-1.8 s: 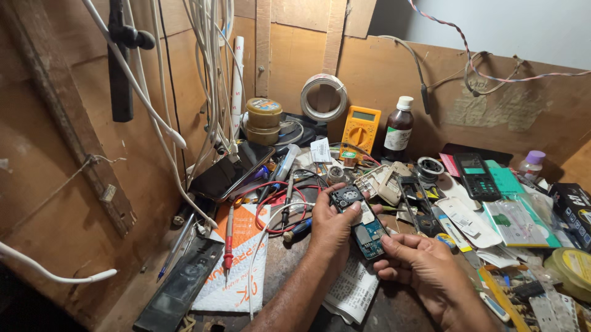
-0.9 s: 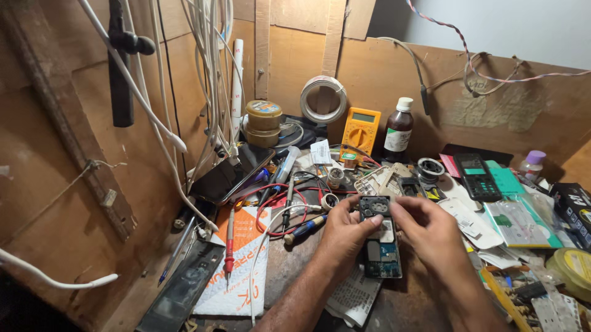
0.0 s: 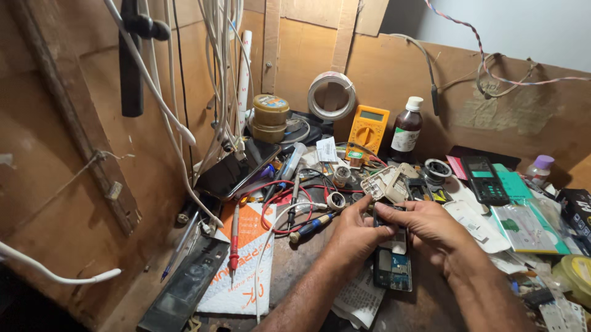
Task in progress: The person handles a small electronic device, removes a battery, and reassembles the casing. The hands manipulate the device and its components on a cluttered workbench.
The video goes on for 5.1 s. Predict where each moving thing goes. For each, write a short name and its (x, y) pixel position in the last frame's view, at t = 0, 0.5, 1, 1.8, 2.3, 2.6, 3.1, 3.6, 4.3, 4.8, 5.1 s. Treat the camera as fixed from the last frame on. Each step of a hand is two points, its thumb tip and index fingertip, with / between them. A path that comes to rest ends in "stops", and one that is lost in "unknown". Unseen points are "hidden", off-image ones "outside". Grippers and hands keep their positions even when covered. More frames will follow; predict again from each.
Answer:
opened keypad phone with blue circuit board: (392, 247) (392, 248) (392, 248) (387, 240) (374, 224) (374, 223) (384, 217) (386, 217) (392, 224) (386, 217) (385, 216)
black plastic phone back housing: (418, 190) (418, 190) (418, 190) (418, 190) (418, 190) (418, 190) (418, 190) (418, 190) (418, 190) (418, 190) (441, 199)
left hand: (392, 231)/(376, 196) (392, 232)/(375, 196) (395, 231)/(380, 196) (388, 222)/(378, 191) (376, 212)/(362, 182) (374, 211)/(360, 184) (384, 217)/(379, 196) (385, 220)/(380, 194) (390, 228)/(385, 190) (381, 222)/(377, 200) (380, 212)/(375, 198)
right hand: (383, 207)/(377, 212) (380, 208)/(375, 216) (389, 208)/(385, 213) (409, 203)/(396, 212) (394, 226)/(387, 234) (394, 236)/(387, 237) (405, 230)/(396, 232) (412, 222)/(405, 231) (401, 188)/(393, 193) (449, 191)/(449, 194) (420, 219)/(446, 211)

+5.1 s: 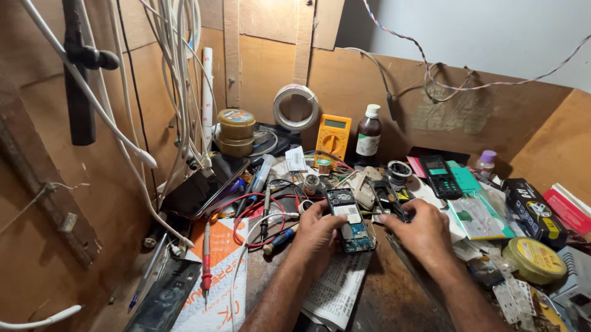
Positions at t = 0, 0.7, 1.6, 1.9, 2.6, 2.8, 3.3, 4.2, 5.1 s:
opened keypad phone with blue circuit board: (350, 220) (343, 219) (344, 217) (344, 219) (340, 230) (340, 226) (342, 225) stops
black plastic phone back housing: (389, 202) (378, 189) (348, 203) (334, 195) (282, 234) (315, 226) (312, 229) (311, 230) (317, 229)
left hand: (344, 216)/(340, 204) (335, 202)/(350, 193) (323, 194)/(348, 199) (327, 195)/(351, 202) (324, 191)/(360, 197) (324, 195)/(353, 193) (327, 194)/(355, 189) (333, 196)/(357, 200) (337, 200)/(353, 188)
right hand: (384, 219)/(407, 209) (383, 204)/(396, 192) (390, 202)/(374, 203) (381, 210)/(375, 191) (369, 230)/(347, 187) (362, 230)/(373, 164) (352, 260)/(357, 175) (350, 264)/(350, 182) (343, 262)/(345, 186)

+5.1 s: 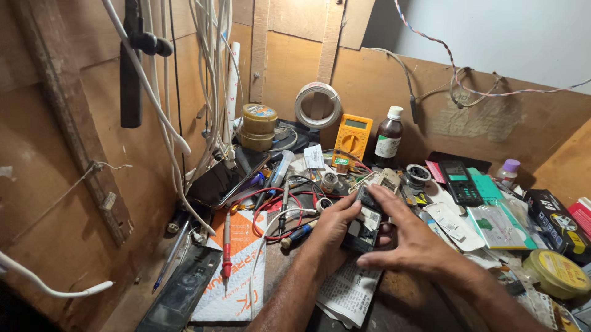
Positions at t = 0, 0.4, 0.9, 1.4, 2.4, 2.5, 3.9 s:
opened keypad phone with blue circuit board: (366, 222) (371, 225) (369, 231) (368, 229) (369, 228) (368, 226) (390, 209)
black plastic phone back housing: (367, 222) (371, 225) (370, 231) (368, 229) (369, 228) (368, 226) (390, 209)
left hand: (359, 200)/(375, 189) (365, 207)/(373, 185) (368, 209)/(377, 186) (365, 208)/(373, 187) (364, 208)/(374, 189) (363, 206)/(373, 187) (374, 215)/(380, 209)
right hand: (363, 263)/(367, 186) (386, 189)/(379, 198) (376, 190)/(374, 200) (391, 196)/(380, 204) (395, 199)/(390, 209) (394, 197)/(387, 206) (414, 198)/(410, 194)

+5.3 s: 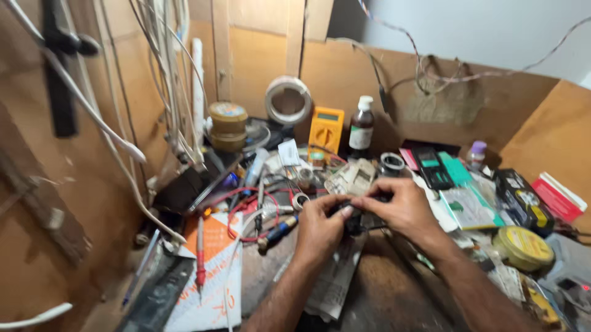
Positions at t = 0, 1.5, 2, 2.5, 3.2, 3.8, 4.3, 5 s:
opened keypad phone with blue circuit board: (358, 208) (359, 208) (358, 206) (349, 203) stops
black plastic phone back housing: (358, 208) (359, 208) (358, 206) (349, 203) stops
left hand: (353, 205)/(356, 195) (339, 204)/(338, 191) (347, 211)/(351, 203) (343, 209)/(339, 199) (341, 208)/(335, 199) (339, 208)/(330, 198) (340, 204)/(337, 193) (338, 208)/(343, 197)
right hand: (359, 200)/(367, 200) (378, 213)/(380, 201) (377, 182)/(377, 178) (355, 204)/(355, 204) stops

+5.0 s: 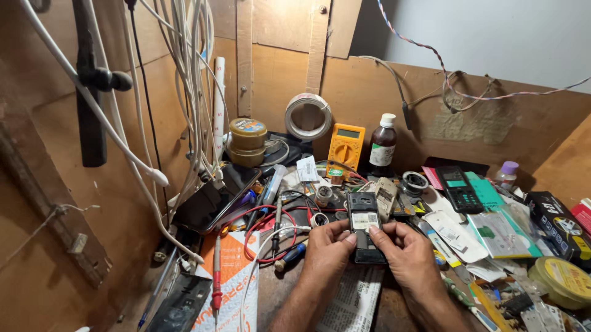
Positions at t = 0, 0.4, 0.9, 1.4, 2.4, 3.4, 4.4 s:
opened keypad phone with blue circuit board: (366, 227) (366, 229) (367, 230) (361, 229) (351, 225) (356, 226) (357, 225)
black plastic phone back housing: (366, 227) (366, 229) (367, 230) (361, 229) (351, 225) (356, 226) (357, 225)
left hand: (356, 236)/(362, 224) (358, 239)/(365, 230) (361, 235)/(365, 232) (359, 237)/(360, 229) (345, 226)/(356, 224) (343, 224)/(355, 223) (357, 236)/(359, 222)
right hand: (373, 231)/(370, 234) (374, 232)/(373, 234) (379, 230)/(372, 233) (367, 236)/(370, 237) (354, 271)/(356, 234) (369, 264)/(378, 229) (367, 268)/(370, 233)

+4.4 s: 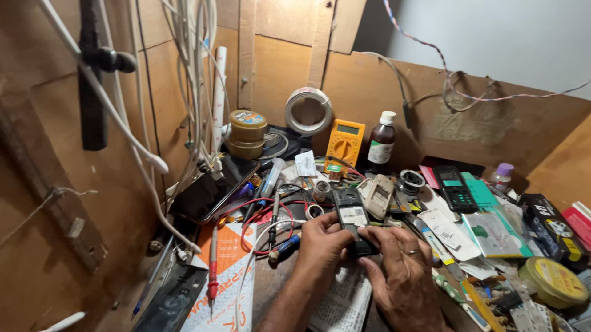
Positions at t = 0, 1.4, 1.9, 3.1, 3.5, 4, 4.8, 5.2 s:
opened keypad phone with blue circuit board: (354, 221) (354, 223) (354, 222) (359, 228) (362, 233) (364, 243) (368, 220) (366, 216)
black plastic phone back housing: (354, 221) (354, 223) (354, 222) (359, 228) (362, 233) (364, 243) (368, 220) (366, 216)
left hand: (354, 232)/(356, 219) (353, 229)/(349, 218) (352, 226)/(354, 215) (350, 221)/(353, 222) (358, 227)/(357, 221) (361, 230)/(361, 221) (349, 218)/(352, 207) (347, 214)/(346, 198)
right hand: (363, 264)/(367, 229) (360, 228)/(364, 225) (381, 221)/(363, 223) (380, 218)/(365, 224) (374, 195)/(365, 198) (353, 202)/(353, 202) (386, 208)/(385, 202) (382, 221)/(380, 196)

